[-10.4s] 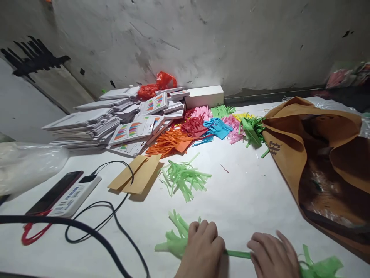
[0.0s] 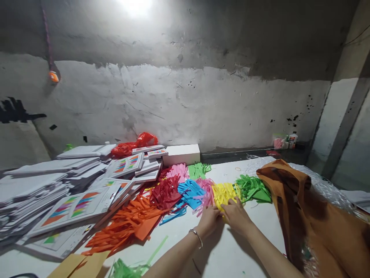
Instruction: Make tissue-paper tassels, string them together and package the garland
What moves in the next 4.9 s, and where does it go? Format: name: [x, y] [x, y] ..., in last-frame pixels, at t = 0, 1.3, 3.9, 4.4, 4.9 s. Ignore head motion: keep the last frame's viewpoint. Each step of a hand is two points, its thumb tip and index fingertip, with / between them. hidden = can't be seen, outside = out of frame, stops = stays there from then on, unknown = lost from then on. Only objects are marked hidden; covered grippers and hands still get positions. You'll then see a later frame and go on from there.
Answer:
stack of yellow fringed tissue: [225, 196] [227, 197] [232, 189] [237, 195] [237, 195]
right hand: [224, 214]/[221, 210] [226, 210]/[229, 214] unknown

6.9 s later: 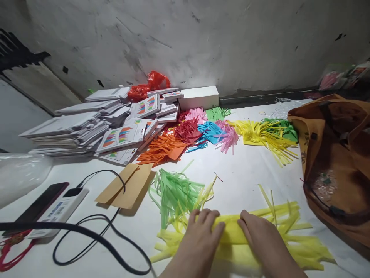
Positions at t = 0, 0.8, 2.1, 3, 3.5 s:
yellow fringed tissue sheet: [231, 236] [220, 237] [230, 233] stops
left hand: [219, 236]/[224, 230] [181, 231]/[179, 238] [219, 233]/[219, 238] [220, 232]/[220, 240] [215, 225]/[218, 231]
right hand: [241, 219]/[244, 228] [243, 218]/[247, 229] [249, 236]/[243, 240] [236, 234]/[233, 243] [251, 225]/[247, 230]

